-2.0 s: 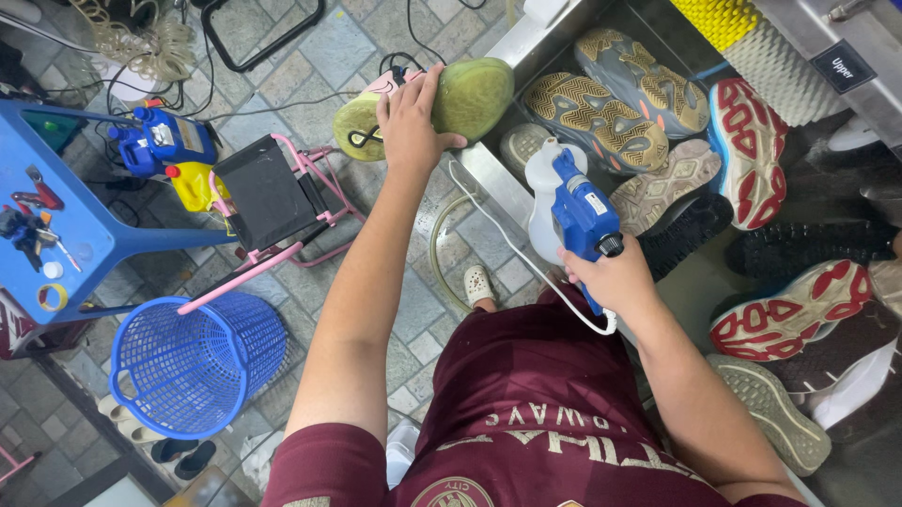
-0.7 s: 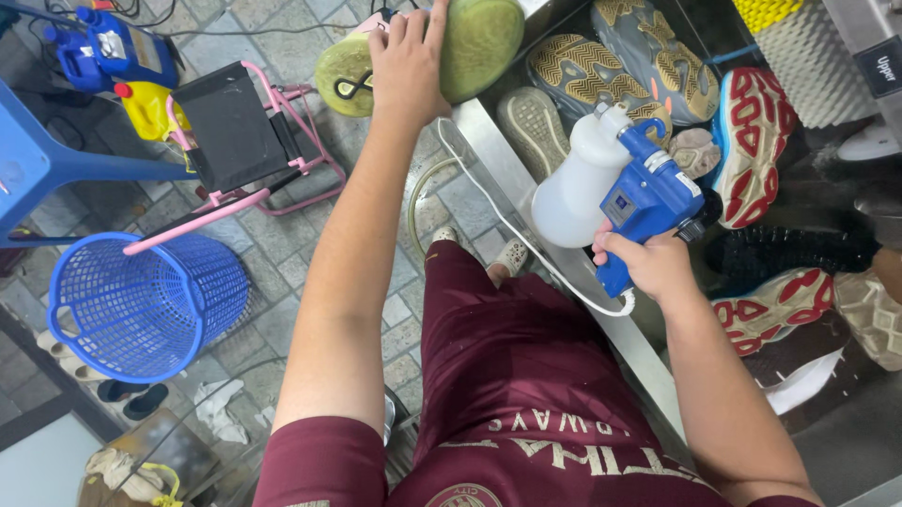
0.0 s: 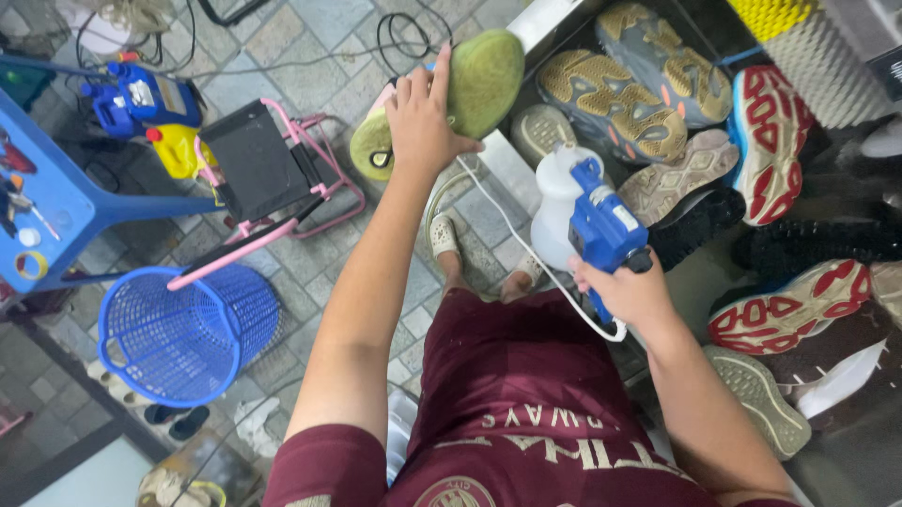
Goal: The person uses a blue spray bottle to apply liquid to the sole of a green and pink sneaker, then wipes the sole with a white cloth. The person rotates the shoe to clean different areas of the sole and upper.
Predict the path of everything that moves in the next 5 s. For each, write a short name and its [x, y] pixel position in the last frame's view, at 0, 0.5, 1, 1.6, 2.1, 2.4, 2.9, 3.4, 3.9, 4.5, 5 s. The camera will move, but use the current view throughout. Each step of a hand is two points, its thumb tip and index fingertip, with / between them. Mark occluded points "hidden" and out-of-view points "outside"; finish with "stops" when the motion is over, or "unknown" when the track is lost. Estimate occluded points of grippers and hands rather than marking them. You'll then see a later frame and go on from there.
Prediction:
green-soled pink sneaker: [438, 104] [438, 100] [437, 100] [436, 102] [439, 100] [437, 98] [438, 100] [439, 101] [440, 101] [450, 110] [458, 111]
blue spray gun with white bottle: [592, 215] [583, 210] [577, 208] [576, 213] [570, 206] [572, 207] [562, 211] [567, 211] [571, 209] [562, 218] [566, 218]
left hand: [477, 153]/[442, 45] [479, 152]/[440, 41] [475, 151]/[439, 40] [455, 155]/[445, 45] [457, 156]/[449, 45] [458, 153]/[447, 44] [457, 153]/[448, 45] [458, 155]/[449, 45] [457, 154]/[447, 43] [445, 122]/[449, 48] [456, 123]/[428, 76]

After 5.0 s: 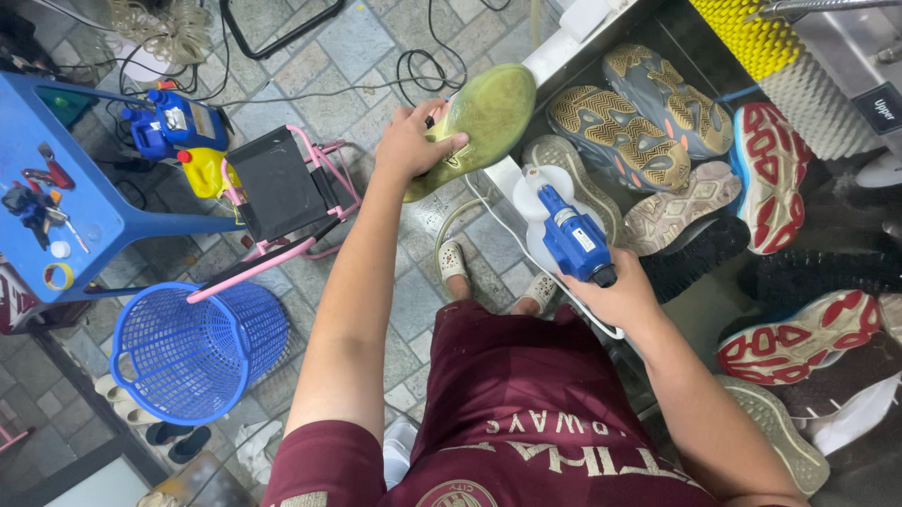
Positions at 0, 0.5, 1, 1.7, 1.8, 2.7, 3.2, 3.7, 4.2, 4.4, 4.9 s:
green-soled pink sneaker: [465, 134] [451, 130] [457, 101] [453, 103] [453, 104] [446, 94] stops
blue spray gun with white bottle: [567, 231] [584, 230] [569, 231] [558, 229] [558, 230] [622, 233] [613, 232] [613, 233] [595, 246] stops
left hand: [463, 145]/[438, 103] [456, 164]/[433, 103] [469, 150]/[441, 68] [467, 153]/[440, 73] [467, 153]/[440, 72] [440, 130]/[455, 67] [437, 121]/[455, 65] stops
right hand: [564, 277]/[571, 266] [569, 273]/[575, 256] [558, 273]/[564, 261] [556, 273]/[560, 256] [556, 274]/[561, 255] [607, 280]/[613, 277] [597, 284]/[602, 278] [595, 285]/[601, 277] [586, 300]/[585, 283] [583, 299]/[584, 282] [586, 293]/[593, 290]

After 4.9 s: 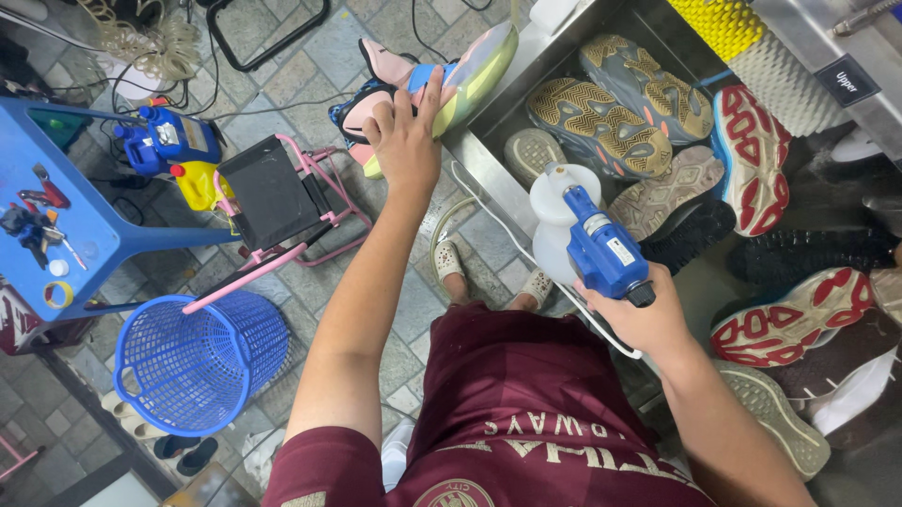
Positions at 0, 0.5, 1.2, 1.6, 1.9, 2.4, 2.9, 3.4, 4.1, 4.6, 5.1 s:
green-soled pink sneaker: [430, 97] [431, 99] [430, 97] [442, 87] [462, 99] [440, 101] [412, 67] [437, 135] [451, 78] [463, 85] [469, 81]
blue spray gun with white bottle: [591, 237] [610, 222] [611, 222] [592, 238] [572, 252] [573, 255] [568, 255] [566, 250] [575, 243] [567, 223] [557, 225]
left hand: [424, 126]/[436, 71] [424, 126]/[439, 73] [427, 128]/[438, 70] [449, 133]/[415, 51] [476, 102]/[439, 70] [504, 95]/[471, 49] [361, 91]/[344, 78] [397, 164]/[330, 140] [422, 125]/[411, 98] [433, 141]/[418, 98] [436, 146]/[418, 82]
right hand: [579, 289]/[586, 285] [592, 274]/[601, 270] [592, 273]/[602, 272] [578, 287]/[583, 278] [566, 298]/[570, 283] [558, 297]/[565, 293] [551, 292]/[556, 281] [545, 290]/[553, 286] [554, 282]/[562, 279] [554, 272]/[563, 266] [549, 277]/[555, 271]

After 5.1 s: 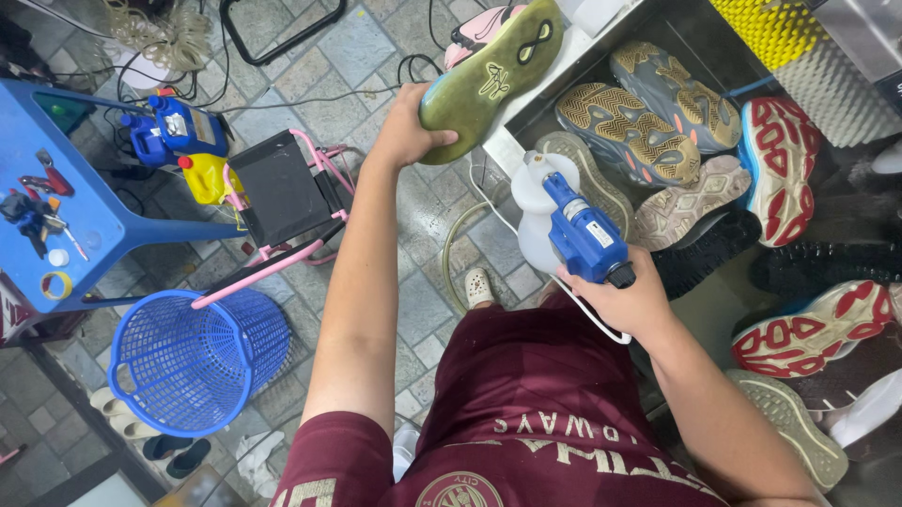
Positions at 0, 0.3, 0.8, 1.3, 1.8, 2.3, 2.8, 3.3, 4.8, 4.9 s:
blue spray gun with white bottle: [574, 224] [582, 223] [579, 223] [592, 233] [594, 258] [583, 245] [574, 234] [575, 230] [569, 236] [569, 237]
left hand: [452, 142]/[438, 77] [458, 140]/[451, 63] [457, 141]/[453, 65] [463, 108]/[457, 45] [441, 129]/[441, 72] [463, 121]/[446, 74] stops
right hand: [564, 276]/[570, 270] [569, 271]/[577, 268] [565, 272]/[572, 266] [571, 270]/[581, 266] [573, 290]/[579, 274] [561, 273]/[570, 259] [555, 267]/[564, 253] [553, 264]/[562, 249] [557, 271]/[565, 254] [557, 273]/[567, 260]

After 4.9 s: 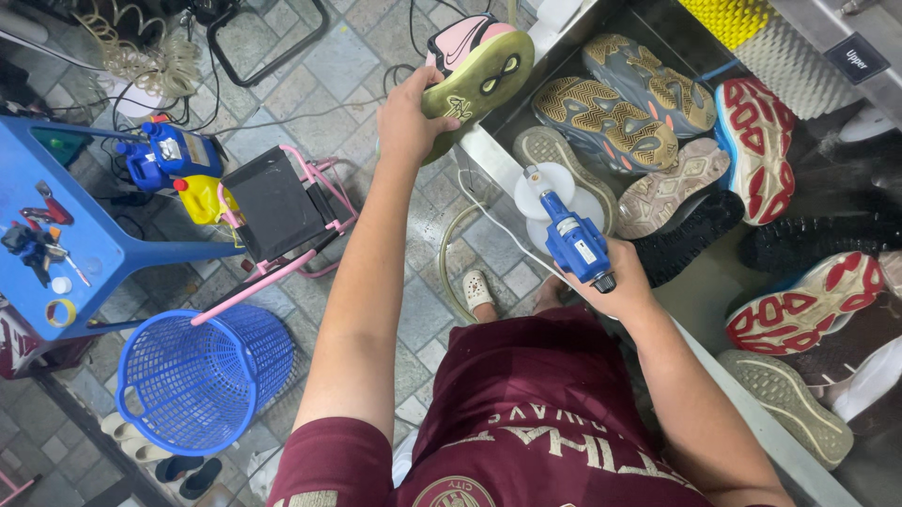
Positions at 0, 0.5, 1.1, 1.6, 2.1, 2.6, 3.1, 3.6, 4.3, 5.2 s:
right hand: [559, 267]/[568, 254] [562, 269]/[564, 245] [552, 263]/[559, 247] [553, 268]/[555, 242] [553, 257]/[558, 244] [551, 265]/[558, 245] [550, 260]/[559, 240] [547, 254]/[554, 243] [548, 259]/[557, 243] [549, 255]/[561, 236]

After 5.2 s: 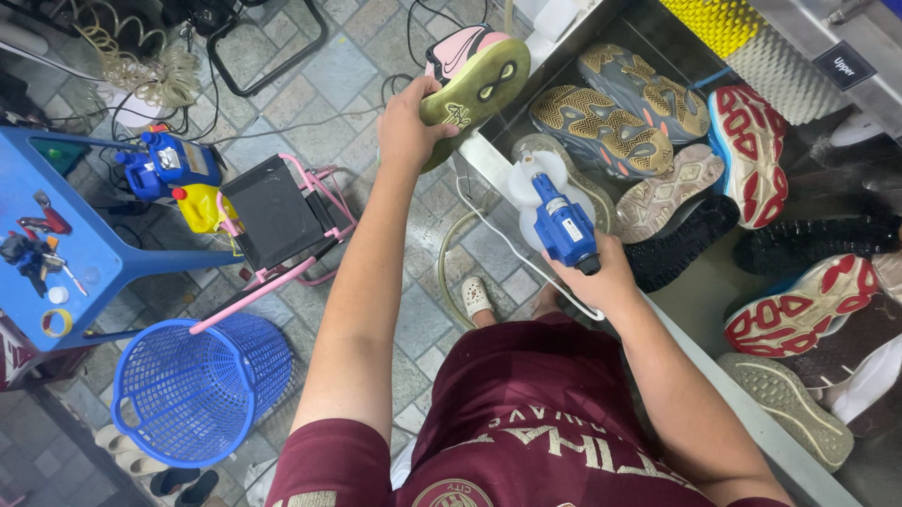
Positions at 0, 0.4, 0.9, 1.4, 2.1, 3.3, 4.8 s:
blue spray gun with white bottle: [557, 218] [550, 218] [551, 219] [550, 220] [591, 235] [590, 235] [579, 230]
right hand: [546, 257]/[557, 238] [547, 260]/[553, 241] [551, 268]/[561, 244] [550, 266]/[560, 244] [578, 272]/[584, 266] [577, 273]/[584, 269] [575, 272]/[584, 258]

